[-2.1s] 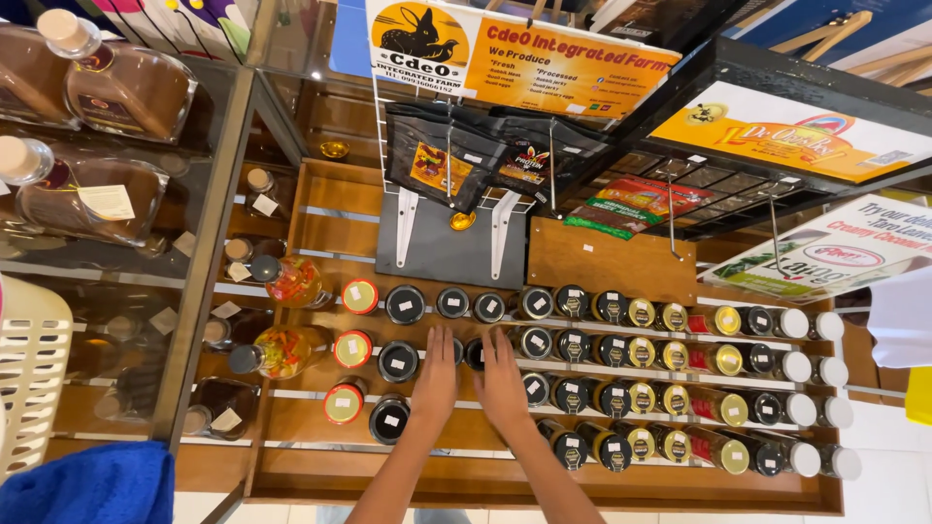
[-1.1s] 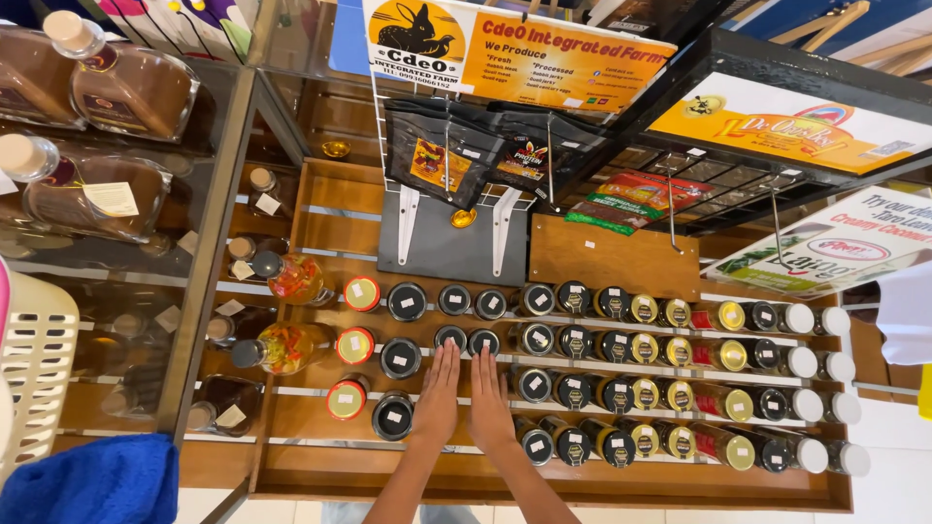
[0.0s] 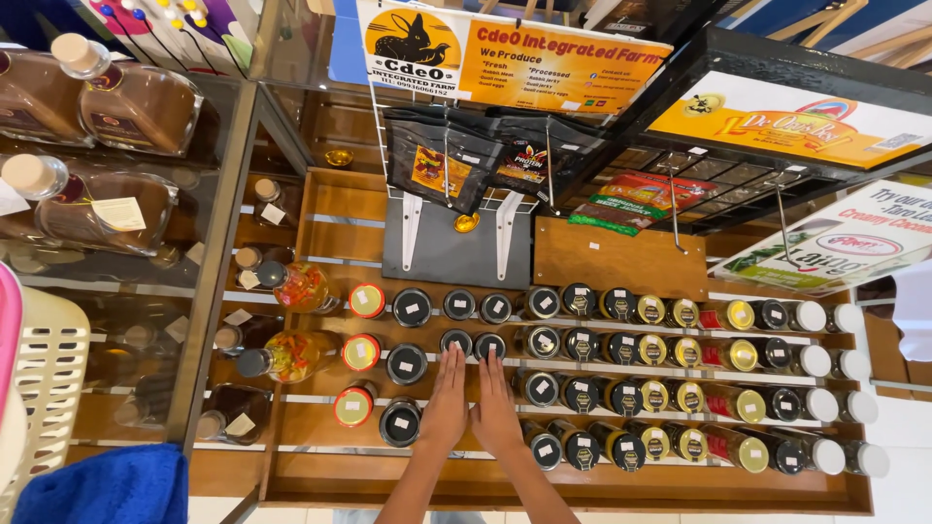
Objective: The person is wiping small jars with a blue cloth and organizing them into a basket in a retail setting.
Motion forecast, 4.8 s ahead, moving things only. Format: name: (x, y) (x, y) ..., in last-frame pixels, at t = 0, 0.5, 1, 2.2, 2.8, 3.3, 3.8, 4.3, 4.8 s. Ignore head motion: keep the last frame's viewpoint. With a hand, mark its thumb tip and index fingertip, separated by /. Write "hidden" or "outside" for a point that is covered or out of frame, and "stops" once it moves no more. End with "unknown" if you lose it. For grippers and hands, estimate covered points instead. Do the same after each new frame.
small black-lidded jar: (456, 345) (475, 340) stops
small black-lidded jar: (489, 346) (509, 343) stops
small black-lidded jar: hidden hidden outside outside outside outside outside (54, 455) (478, 440)
small black-lidded jar: hidden hidden outside outside outside (14, 364) outside (121, 474) (529, 437)
left hand: (454, 401)/(460, 349) (459, 446)/(458, 402) outside/(334, 476) outside outside outside outside outside (471, 460)/(487, 406)
right hand: (480, 407)/(482, 358) (475, 429)/(472, 374) (376, 503)/(378, 449) outside (2, 423)/outside (5, 412)/outside outside outside/(20, 434) (509, 467)/(522, 407)

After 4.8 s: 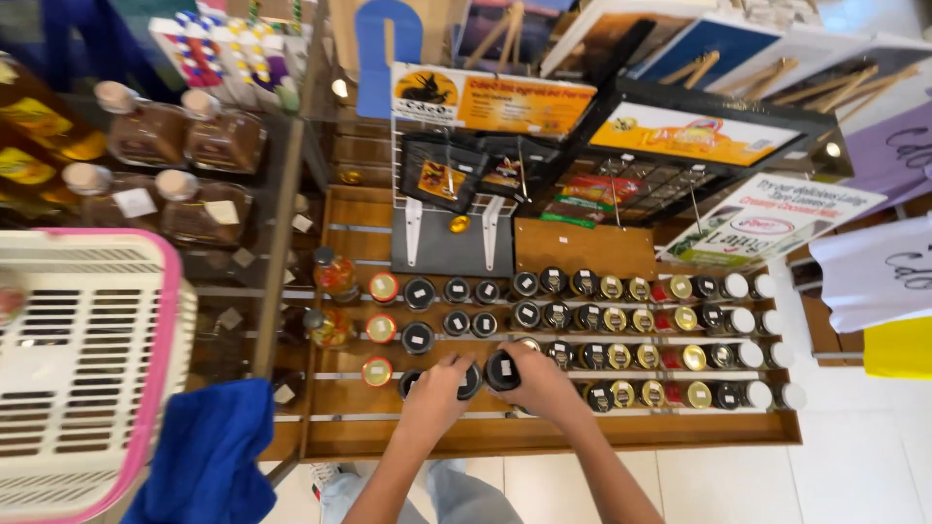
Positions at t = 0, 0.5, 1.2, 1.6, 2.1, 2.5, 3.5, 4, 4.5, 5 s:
small black-lidded jar: (466, 380) (469, 366) (464, 362) stops
small black-lidded jar: (502, 371) (490, 362) stops
left hand: (461, 395)/(471, 354) (465, 388)/(471, 351) (462, 387)/(467, 347) (476, 409)/(467, 366) (470, 406)/(463, 371) (473, 408)/(467, 369) (463, 412)/(463, 365) (468, 410)/(463, 365) (468, 425)/(448, 380) (60, 382)/(31, 341)
right hand: (489, 392)/(497, 351) (494, 379)/(491, 344) (490, 393)/(499, 349) (488, 413)/(492, 367) (494, 413)/(497, 369) (483, 411)/(490, 368) (484, 400)/(487, 363) (481, 401)/(487, 363) (476, 406)/(483, 370) (382, 421)/(387, 424)

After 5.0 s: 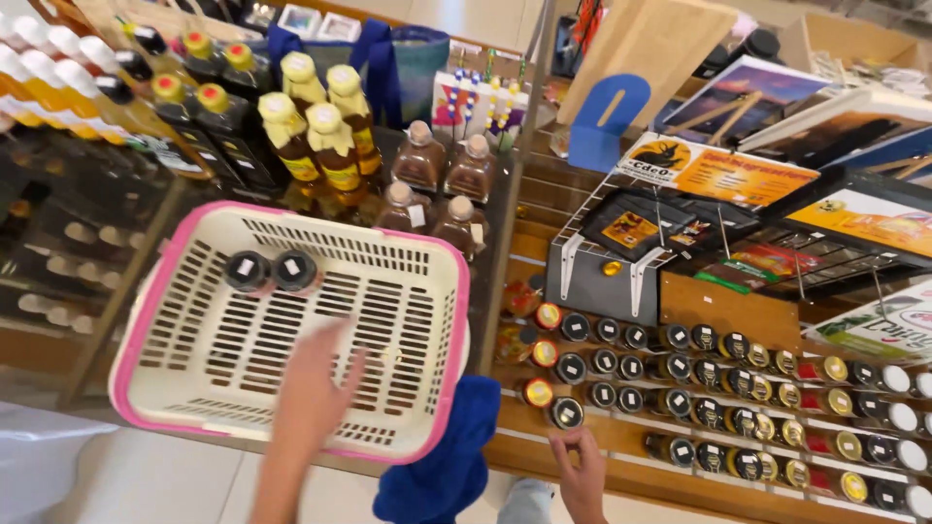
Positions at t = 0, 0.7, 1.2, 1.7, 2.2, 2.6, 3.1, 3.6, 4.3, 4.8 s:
small black-lidded jar: (246, 271) hidden hidden (314, 288) (364, 316) (330, 312) (339, 316) (342, 316) (350, 323) (339, 326)
small black-lidded jar: (294, 271) hidden hidden (349, 300) (397, 313) (388, 313) (391, 320) stops
right hand: (556, 438)/(558, 443) (573, 497)/(556, 495) (573, 495)/(554, 491) (539, 459)/(517, 457) (445, 338)/(444, 322) (374, 336)/(386, 279) (377, 346)/(375, 306) (384, 353)/(385, 300) (382, 346)/(389, 302) (386, 343)/(386, 302)

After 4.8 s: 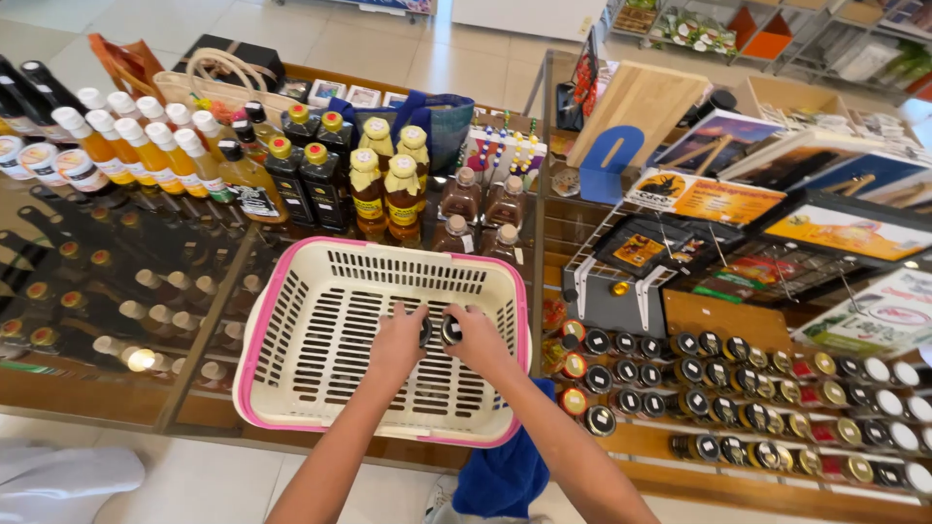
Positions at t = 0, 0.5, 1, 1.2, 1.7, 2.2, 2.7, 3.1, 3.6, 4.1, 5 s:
blue cloth: (498, 477) (498, 477) (498, 477) (498, 477) (498, 477) (498, 477) (498, 477) (498, 477) (498, 477) (498, 477) (495, 413)
small black-lidded jar: (421, 329) (500, 333) (670, 385) (670, 437) (634, 453) (620, 443) (630, 432) (622, 433) (622, 434) (621, 434) (625, 426)
small black-lidded jar: (451, 329) (544, 329) (730, 390) (713, 432) (665, 444) (655, 439) stops
left hand: (418, 358)/(426, 312) (501, 372)/(514, 309) (674, 418)/(698, 365) (668, 457)/(682, 415) (641, 476)/(636, 438) (620, 461)/(617, 429) (631, 467)/(630, 427) (628, 486)/(630, 439) (623, 489)/(630, 440) (622, 490)/(629, 442) (541, 437)/(533, 403)
right hand: (447, 351)/(446, 314) (530, 354)/(535, 301) (710, 407)/(719, 365) (695, 445)/(703, 411) (652, 460)/(662, 428) (642, 456)/(652, 427) (653, 473)/(657, 439) (657, 475)/(653, 435) (658, 487)/(645, 438) (658, 489)/(647, 440) (637, 504)/(662, 505)

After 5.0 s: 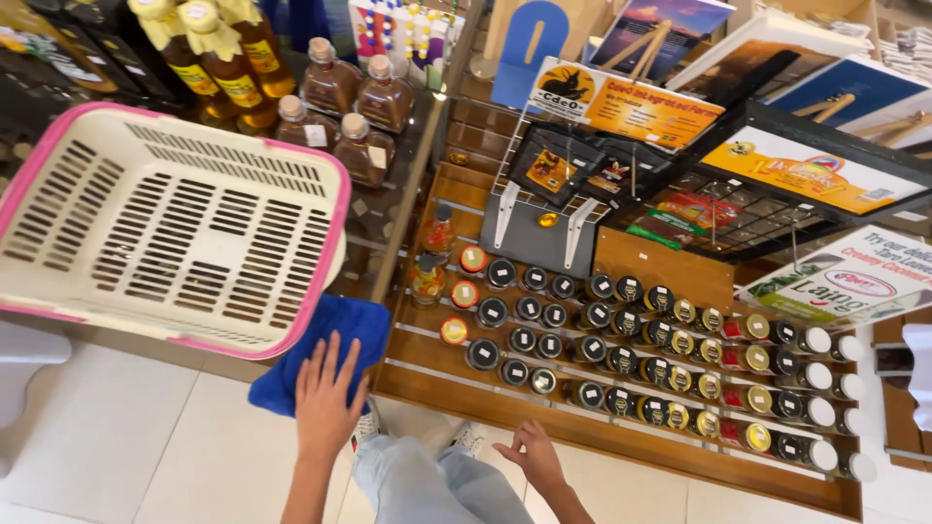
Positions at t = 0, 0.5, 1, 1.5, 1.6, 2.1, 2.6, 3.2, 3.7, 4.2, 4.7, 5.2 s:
blue cloth: (332, 346) (341, 378) (342, 382) (392, 440) (416, 442) (522, 483) (481, 458) (478, 449) (510, 442) (591, 376) (611, 369) (604, 381)
dark jar with yellow label: (587, 394) (587, 394) (587, 394) (587, 394) (587, 394) (587, 394) (587, 394) (582, 393) (583, 392) (659, 380) (680, 387) (708, 397)
left hand: (363, 377)/(354, 340) (350, 410)/(359, 382) (340, 418)/(349, 370) (396, 434)/(408, 401) (413, 438)/(429, 403) (537, 489)/(544, 470) (479, 425)/(487, 419) (463, 424)/(477, 418) (499, 412)/(516, 410) (645, 397)/(618, 369) (636, 411)/(634, 361) (593, 354)/(608, 353)
right hand: (496, 449)/(522, 453) (393, 382)/(393, 376) (397, 396)/(403, 407) (440, 428)/(445, 411) (451, 437)/(457, 418) (551, 497)/(570, 469) (576, 443)/(612, 424) (566, 405)/(585, 371) (574, 403)/(582, 376) (641, 394)/(644, 357) (651, 405)/(653, 361) (680, 431)/(670, 369)

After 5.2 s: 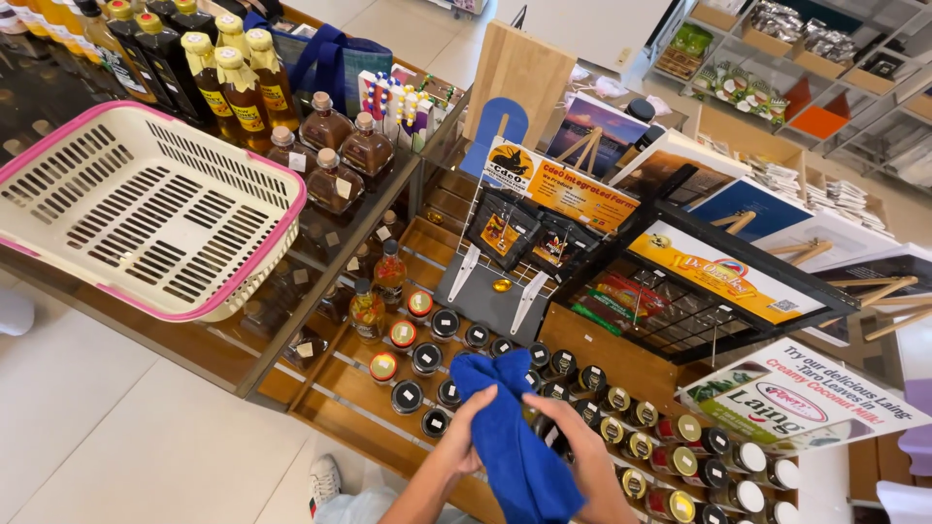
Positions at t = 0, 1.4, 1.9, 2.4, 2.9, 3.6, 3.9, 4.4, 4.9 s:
blue cloth: (510, 434) (115, 374) (17, 441) outside (8, 457) (145, 390) (174, 359) (232, 367) (343, 359)
dark jar with yellow label: (553, 426) (159, 196) (146, 162) (162, 167) (125, 158) (83, 165) stops
left hand: (495, 396)/(513, 402) (98, 373)/(97, 360) outside/(35, 445) outside outside (108, 433)/(157, 385) (152, 413)/(166, 369) (167, 410)/(185, 387) (272, 429)/(267, 391)
right hand: (530, 462)/(527, 396) (134, 208)/(147, 164) (117, 167)/(141, 144) (134, 178)/(161, 141) (110, 175)/(131, 105) (171, 359)/(158, 343) (204, 321)/(196, 307) (274, 331)/(268, 311) (405, 291)/(406, 283)

